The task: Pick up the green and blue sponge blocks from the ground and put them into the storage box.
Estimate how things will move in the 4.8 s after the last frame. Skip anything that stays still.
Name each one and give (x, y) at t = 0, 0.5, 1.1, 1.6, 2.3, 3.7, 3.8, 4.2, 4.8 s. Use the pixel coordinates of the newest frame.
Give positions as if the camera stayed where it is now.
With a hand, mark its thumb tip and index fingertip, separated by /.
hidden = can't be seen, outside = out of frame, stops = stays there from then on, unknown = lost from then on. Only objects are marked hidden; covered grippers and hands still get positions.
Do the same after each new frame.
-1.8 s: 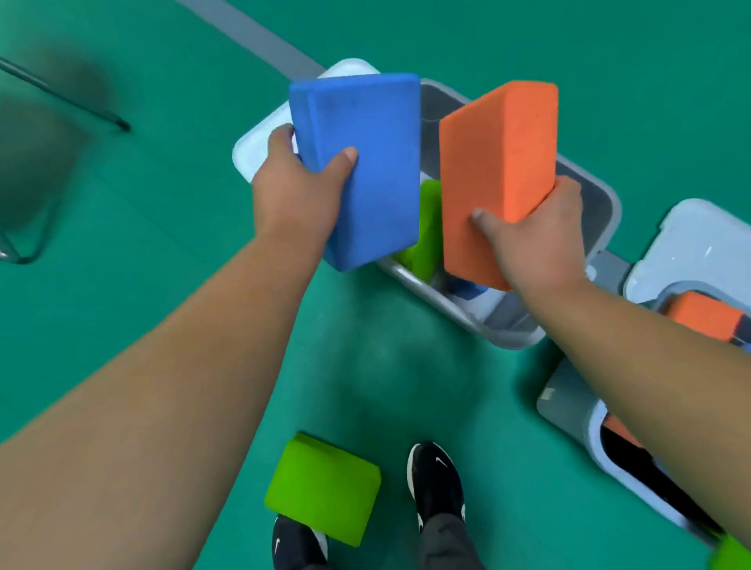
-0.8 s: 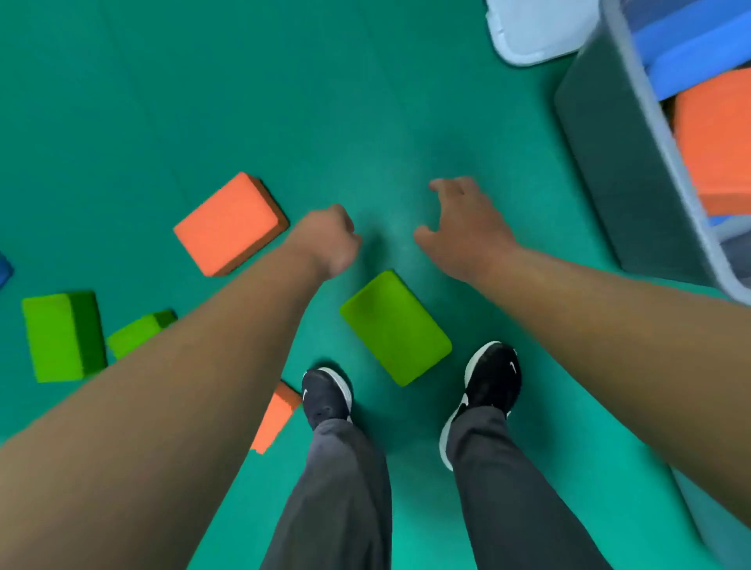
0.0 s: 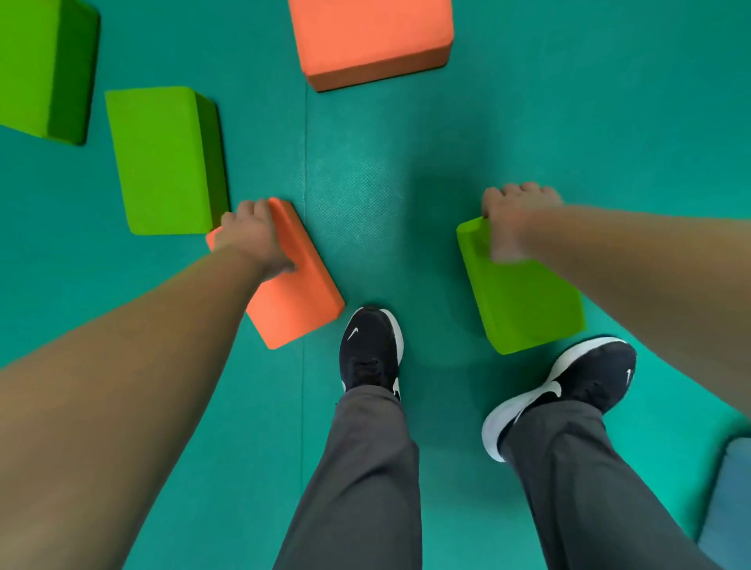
green sponge block: (522, 288) (534, 316) (605, 255) outside outside hidden hidden hidden hidden
orange sponge block: (285, 280) (293, 292) (517, 204) outside outside hidden hidden hidden hidden
orange sponge block: (372, 35) (372, 35) (372, 35) (372, 35) (372, 35) (372, 35) (372, 35) (372, 35) (361, 18)
left hand: (294, 272)/(259, 217) (309, 282)/(273, 214) (579, 225)/(568, 141) unknown
right hand: (501, 251)/(497, 209) (510, 298)/(512, 251) (641, 250)/(655, 181) outside outside (480, 93)/(497, 83) (369, 76)/(391, 68) outside (295, 39)/outside

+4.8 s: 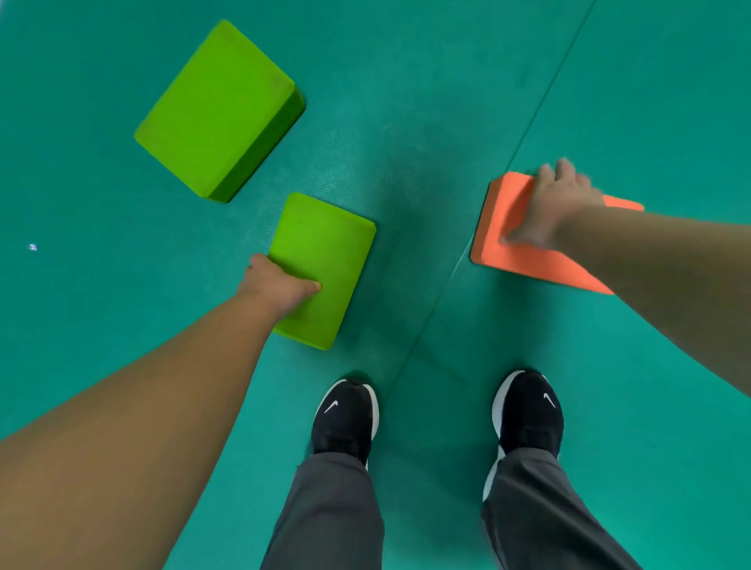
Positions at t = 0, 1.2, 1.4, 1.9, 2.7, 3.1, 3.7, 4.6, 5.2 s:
orange sponge block: (546, 235) outside outside outside outside outside stops
green sponge block: (320, 269) (749, 387) outside hidden outside outside stops
left hand: (320, 287)/(266, 268) (677, 389)/(623, 296) outside outside outside outside (625, 226)/(588, 235) (88, 36)/(95, 52) (243, 106)/(200, 60)
right hand: (497, 244)/(547, 171) outside outside outside outside outside outside outside outside

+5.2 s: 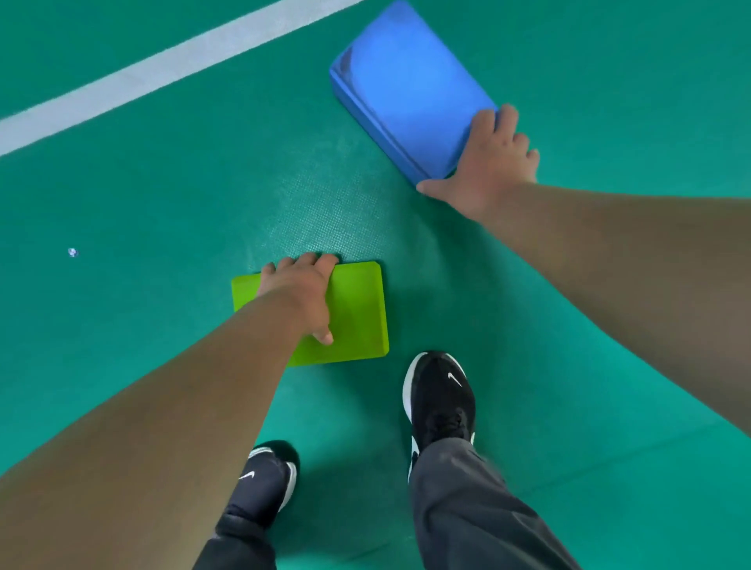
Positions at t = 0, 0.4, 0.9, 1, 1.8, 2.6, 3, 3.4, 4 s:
green sponge block: (323, 313) (330, 348) (294, 394) (299, 405) outside outside outside outside outside
blue sponge block with a scuffed corner: (413, 96) (416, 124) (500, 310) (519, 380) outside outside outside outside outside
left hand: (332, 343)/(333, 258) (334, 368)/(327, 280) (330, 395)/(293, 329) (339, 414)/(298, 330) outside outside outside outside outside
right hand: (419, 191)/(485, 126) (399, 211)/(471, 132) (489, 371)/(586, 329) (507, 439)/(595, 403) outside outside outside outside outside

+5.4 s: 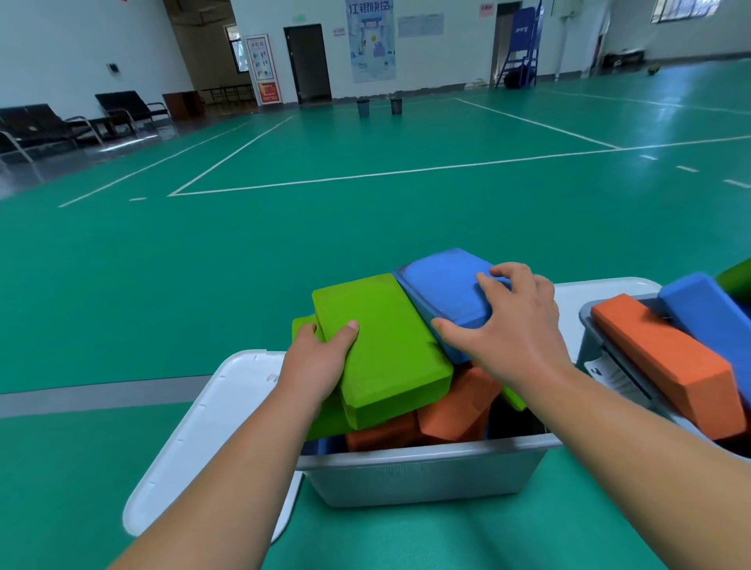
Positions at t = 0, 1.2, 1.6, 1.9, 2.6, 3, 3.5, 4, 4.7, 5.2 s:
green sponge block: (319, 382) (319, 382) (319, 382) (319, 382) (327, 377) (332, 365) (312, 343) (292, 315) stops
green sponge block: (380, 347) (420, 317) (419, 306) (411, 285) (379, 302) (406, 304) (403, 304) (387, 301) (384, 296) (378, 303)
blue sponge block with a scuffed corner: (452, 294) (515, 312) (511, 312) (533, 317) stops
left hand: (357, 318)/(335, 329) (401, 311)/(399, 319) (401, 302)/(394, 312) (393, 286)/(376, 297) (329, 374)/(306, 402) (319, 374)/(304, 364) (299, 354)/(292, 361) (299, 332)/(296, 337) (296, 332)/(281, 316) (283, 348)/(279, 319)
right hand: (438, 319)/(481, 283) (515, 319)/(543, 313) (515, 304)/(534, 303) (465, 258)/(468, 292) (405, 291)/(419, 290) (418, 290)/(441, 282) (405, 296)/(435, 293) (388, 300)/(417, 305) (388, 298)/(414, 300) (389, 299)/(413, 307)

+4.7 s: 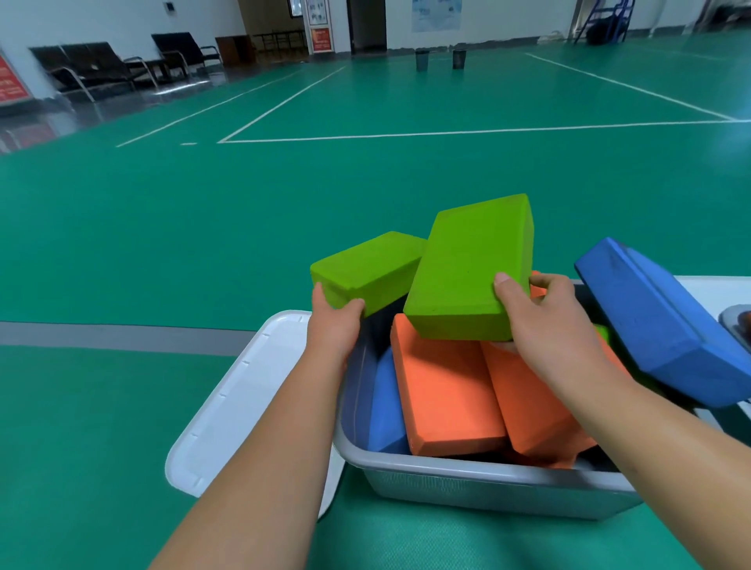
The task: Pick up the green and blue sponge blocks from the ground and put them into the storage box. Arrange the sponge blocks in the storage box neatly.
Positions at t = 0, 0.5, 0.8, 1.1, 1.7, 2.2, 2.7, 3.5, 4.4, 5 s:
orange sponge block: (447, 388) (447, 388) (447, 388) (447, 388) (447, 388) (447, 388) (447, 388) (445, 376) (469, 312) (431, 280)
orange sponge block: (542, 394) (542, 394) (542, 394) (542, 394) (542, 394) (542, 394) (542, 394) (542, 394) (548, 346) (525, 372)
green sponge block: (370, 270) (368, 275) (366, 274) (368, 280) (367, 308) (390, 289) (396, 296) stops
green sponge block: (473, 269) (461, 275) (462, 268) (481, 259) (409, 229) (328, 268) stops
left hand: (363, 302)/(345, 280) (346, 319)/(343, 283) (361, 308)/(349, 281) (349, 297)/(351, 287) (347, 272)/(344, 264) (331, 295)/(308, 275) (351, 331)/(356, 333) (469, 413)/(436, 410) (503, 327)/(445, 311) (407, 207)/(347, 197)
right hand: (496, 274)/(525, 279) (495, 274)/(517, 288) (501, 262)/(508, 287) (520, 259)/(529, 284) (415, 233)/(435, 259) (362, 304)/(371, 311) (448, 332)/(458, 350) (511, 406)/(513, 402) (532, 363)/(535, 325) (490, 271)/(493, 272)

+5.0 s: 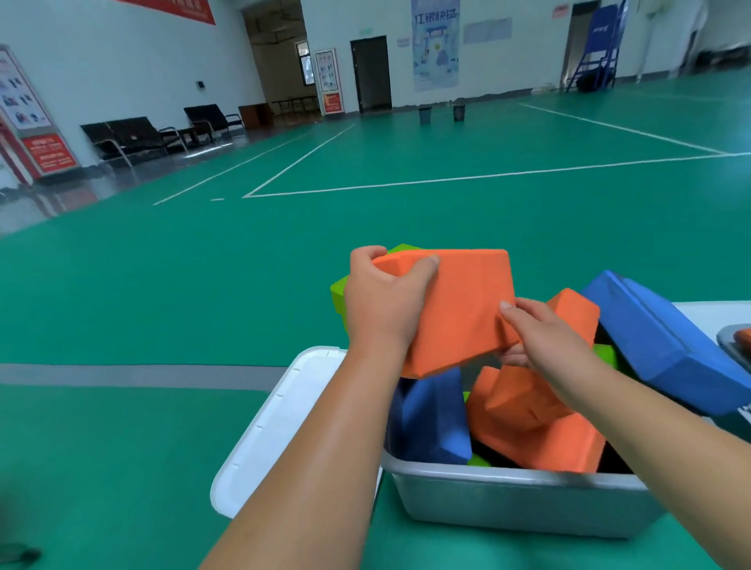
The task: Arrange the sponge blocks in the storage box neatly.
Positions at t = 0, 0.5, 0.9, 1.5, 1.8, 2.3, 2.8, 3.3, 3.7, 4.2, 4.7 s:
orange sponge block: (452, 310) (424, 262) (425, 245) (423, 225) (422, 217) (428, 245) (407, 246) (386, 257) stops
orange sponge block: (542, 370) (542, 370) (542, 370) (542, 370) (542, 370) (542, 370) (542, 370) (542, 370) (542, 370) (545, 388) (540, 330)
left hand: (432, 255)/(384, 248) (380, 249)/(341, 243) (413, 267)/(340, 229) (408, 234)/(352, 235) (403, 224)/(368, 232) (404, 266)/(384, 274) (371, 250)/(365, 269) (358, 263)/(354, 286) (410, 335)/(390, 344) (553, 414)/(519, 405) (521, 333)/(493, 334)
right hand: (500, 301)/(503, 302) (482, 270)/(498, 271) (484, 247)/(497, 246) (474, 241)/(477, 225) (479, 234)/(480, 218) (482, 252)/(482, 236) (464, 238)/(469, 228) (436, 231)/(448, 222) (462, 283)/(460, 294) (539, 305)/(536, 310) (590, 273)/(598, 276)

